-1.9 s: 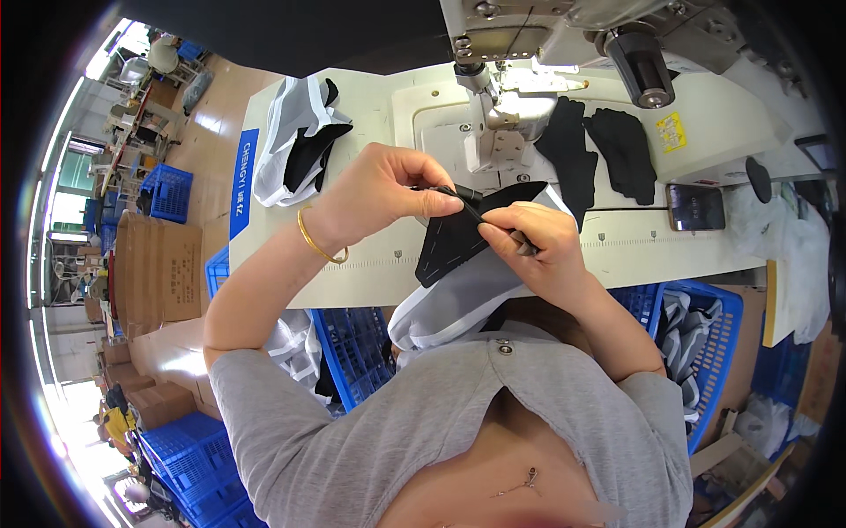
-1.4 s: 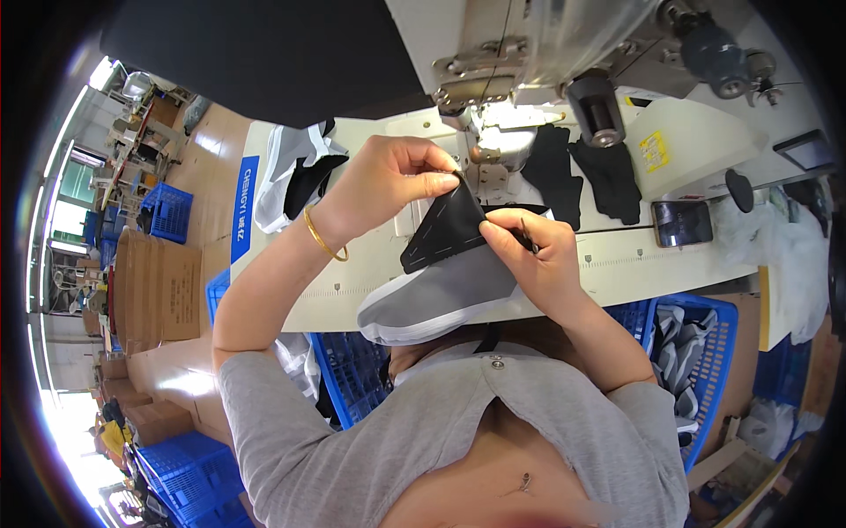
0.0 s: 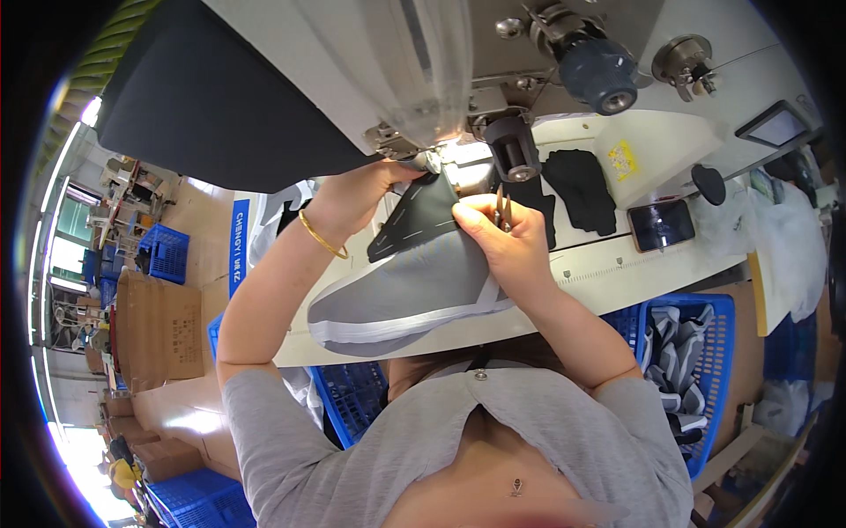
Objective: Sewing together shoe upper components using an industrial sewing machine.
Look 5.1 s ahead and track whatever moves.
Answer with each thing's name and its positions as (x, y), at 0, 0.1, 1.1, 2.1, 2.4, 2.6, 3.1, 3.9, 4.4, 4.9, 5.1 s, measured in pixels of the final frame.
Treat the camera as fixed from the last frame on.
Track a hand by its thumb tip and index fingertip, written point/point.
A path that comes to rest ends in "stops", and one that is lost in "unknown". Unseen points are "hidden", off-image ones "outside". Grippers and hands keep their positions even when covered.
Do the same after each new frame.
gray and black shoe upper: (420, 264) (416, 265) (376, 253) (363, 236) (361, 232) (361, 232) (363, 228) (407, 229) (391, 290) (425, 305) (422, 307)
metal thread snips: (504, 211) (497, 210) (494, 209) (509, 210) (508, 205) (514, 201) (514, 197) (488, 224) (472, 255) (493, 224) (489, 227)
left hand: (420, 166)/(427, 166) (416, 164)/(421, 164) (447, 241)/(444, 211) (446, 234)/(447, 206) (449, 233)/(443, 206) (449, 231)/(446, 203) (447, 225)/(446, 197) (380, 231)/(389, 220) (368, 286)/(359, 263) (441, 279)/(446, 278) (442, 283)/(441, 285)
right hand: (460, 211)/(456, 214) (455, 211)/(451, 216) (455, 208)/(443, 210) (465, 213)/(453, 210) (464, 209)/(454, 206) (468, 205)/(459, 203) (469, 200)/(461, 194) (452, 232)/(456, 234) (449, 289)/(437, 275) (472, 235)/(475, 251) (469, 240)/(475, 257)

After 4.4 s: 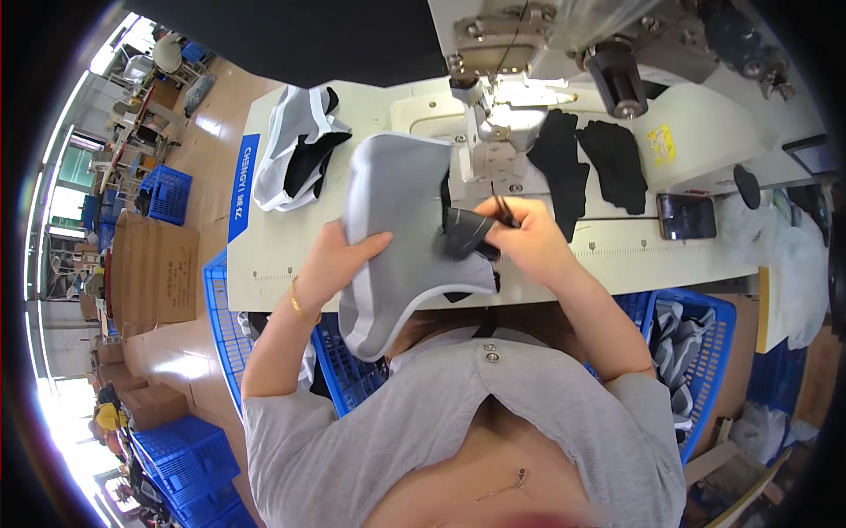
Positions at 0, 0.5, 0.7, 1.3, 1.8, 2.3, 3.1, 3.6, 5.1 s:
gray and black shoe upper: (410, 238) (446, 258) (443, 260) (438, 270) (439, 273) (440, 279) (451, 260) (449, 263) (425, 156)
metal thread snips: (504, 211) (530, 182) (524, 185) (526, 253) (521, 238) (520, 248) (524, 256) (525, 257) (550, 166)
left hand: (386, 231)/(377, 206) (467, 232)/(471, 232) (469, 236)/(465, 239) (457, 219)/(465, 222) (471, 244)/(467, 235) (471, 252)/(469, 243) (475, 232)/(468, 241) (464, 241)/(460, 228) (438, 97)/(438, 95)
right hand: (475, 244)/(464, 227) (505, 190)/(506, 208) (501, 194)/(505, 214) (507, 248)/(484, 240) (505, 241)/(499, 230) (504, 262)/(502, 246) (522, 259)/(515, 244) (520, 258)/(515, 243) (504, 152)/(495, 153)

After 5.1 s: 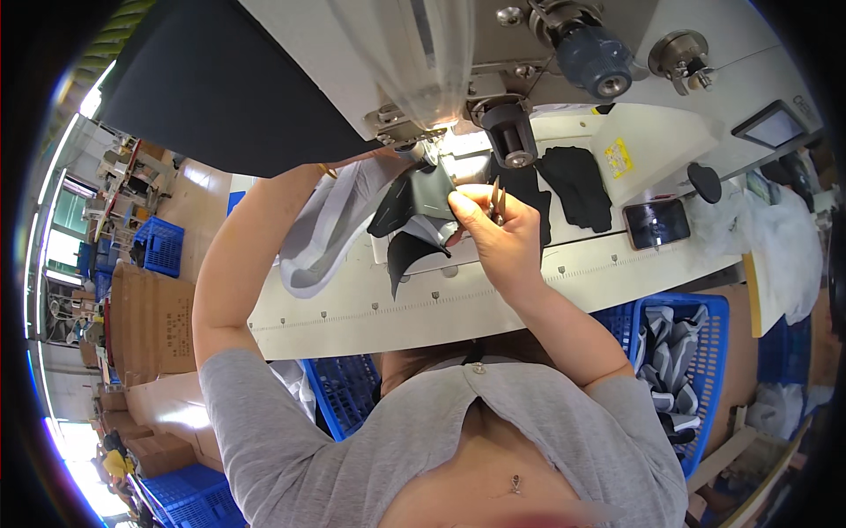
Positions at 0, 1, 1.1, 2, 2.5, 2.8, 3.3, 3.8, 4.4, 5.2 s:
gray and black shoe upper: (383, 211) (350, 183) (351, 183) (352, 175) (369, 161) (378, 164) (375, 158) (379, 157) (409, 180) (376, 323)
metal thread snips: (497, 203) (479, 202) (480, 202) (470, 217) (454, 216) (456, 222) (451, 219) (448, 220) (480, 241) (429, 296)
left hand: (389, 153)/(391, 149) (422, 220)/(427, 196) (422, 218)/(426, 194) (423, 219)/(429, 193) (419, 216)/(422, 181) (421, 217)/(427, 188) (406, 210)/(423, 175) (405, 204)/(419, 175) (433, 202)/(413, 154) (351, 245)/(351, 238)
right hand: (451, 198)/(444, 200) (441, 199)/(432, 194) (441, 199)/(432, 195) (436, 212)/(426, 212) (426, 212)/(415, 205) (428, 219)/(417, 195) (423, 218)/(413, 187) (422, 220)/(413, 186) (447, 237)/(429, 213) (398, 304)/(403, 258)

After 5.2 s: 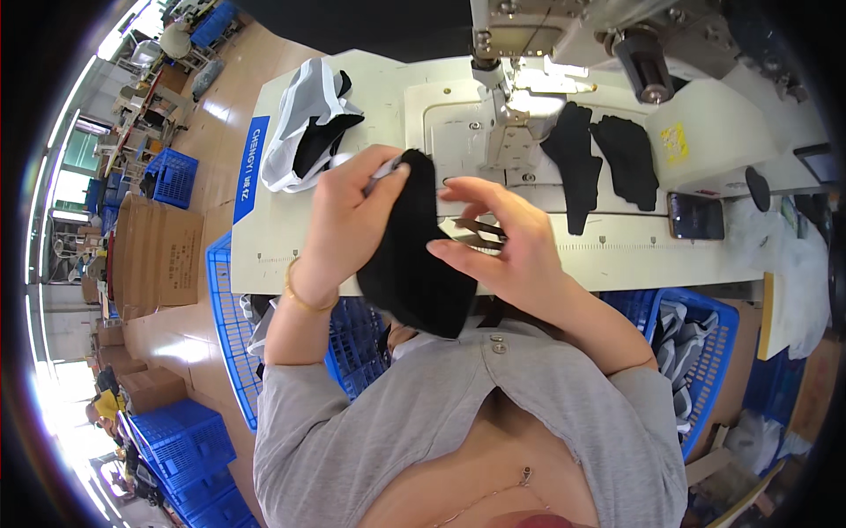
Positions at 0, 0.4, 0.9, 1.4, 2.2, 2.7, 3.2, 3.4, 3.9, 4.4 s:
gray and black shoe upper: (412, 257) (457, 258) (469, 263) (470, 263) (475, 251) (479, 255) (477, 260) (477, 260) (486, 261) (479, 266)
metal thread snips: (481, 235) (528, 196) (519, 194) (516, 242) (536, 192) (540, 191) (492, 235) (500, 235) (507, 220) (491, 191)
left hand: (400, 166)/(399, 160) (467, 170)/(456, 193) (483, 178)/(485, 196) (487, 177)/(485, 197) (461, 219)/(460, 214) (463, 244)/(488, 195) (465, 244)/(488, 182) (466, 243)/(487, 181) (477, 244)/(495, 182) (478, 250)/(479, 169)
right hand: (444, 239)/(459, 188) (518, 198)/(520, 191) (517, 208)/(526, 179) (512, 248)/(522, 227) (505, 185)/(508, 162) (523, 202)/(534, 180) (487, 249)/(504, 223) (491, 249)/(509, 224) (498, 235)/(512, 217) (501, 204)/(511, 190)

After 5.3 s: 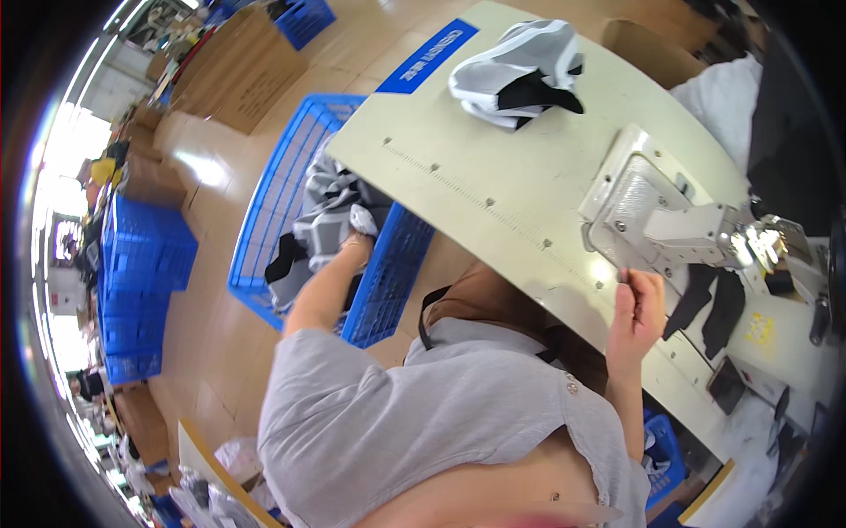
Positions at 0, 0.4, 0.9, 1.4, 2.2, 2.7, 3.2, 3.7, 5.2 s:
metal thread snips: (624, 276) (624, 310) (673, 318) (652, 318) (734, 309) (700, 363) (675, 311) (675, 315) (682, 316)
gray and black shoe upper: (518, 77) (549, 57) (633, 153) (571, 296) (563, 300) (575, 296) (557, 334) (554, 335) (583, 291)
black fabric piece: (723, 312) (723, 312) (723, 312) (723, 312) (716, 306) (642, 346) (619, 310) (617, 310) (645, 247)
left hand: (361, 247)/(362, 240) (558, 96)/(568, 84) (658, 182)/(659, 173) (634, 250)/(630, 254) (651, 257)/(639, 268) (658, 263)/(649, 276) (653, 280)/(654, 278) (648, 273)/(649, 276) (692, 233)/(689, 233)
right hand: (621, 288)/(628, 277) (607, 286)/(614, 290) (648, 287)/(687, 267) (626, 309)/(629, 295) (731, 318)/(740, 310) (685, 345)/(686, 341) (654, 305)/(651, 310) (657, 306)/(653, 307) (674, 293)/(673, 285)

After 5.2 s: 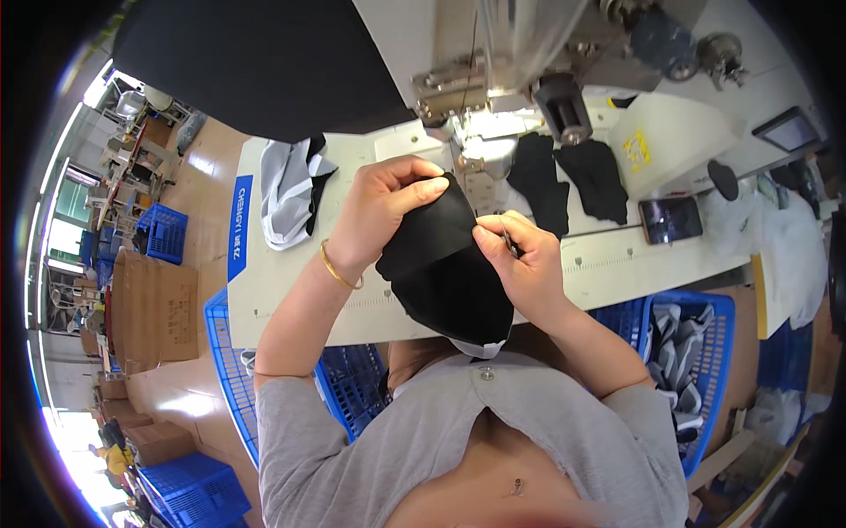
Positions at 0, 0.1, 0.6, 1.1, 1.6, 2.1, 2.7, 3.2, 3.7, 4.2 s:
metal thread snips: (510, 243) (515, 223) (516, 188) (510, 198) (509, 191) (511, 224) (504, 216) (508, 199) (510, 185) (510, 185)
gray and black shoe upper: (456, 290) (450, 280) (445, 261) (433, 256) (446, 266) (448, 267) (443, 266) (448, 255) (446, 243) (446, 238)
black fabric piece: (430, 231) (430, 215) (430, 184) (436, 182) (435, 163) (440, 162) (430, 154) (418, 142) (421, 134) (420, 131)
left hand: (439, 185)/(442, 185) (442, 169)/(446, 164) (441, 139)/(444, 131) (436, 151)/(430, 131) (441, 222)/(456, 189) (445, 222)/(464, 194) (444, 214)/(459, 186) (444, 200)/(461, 170) (441, 190)/(458, 151) (436, 186)/(452, 153)
right hand: (477, 238)/(477, 231) (484, 219)/(480, 220) (486, 191)/(480, 197) (481, 190)/(478, 197) (473, 199)/(466, 200) (484, 240)/(472, 213) (477, 230)/(466, 206) (479, 215)/(466, 194) (480, 199)/(469, 180) (478, 194)/(470, 177)

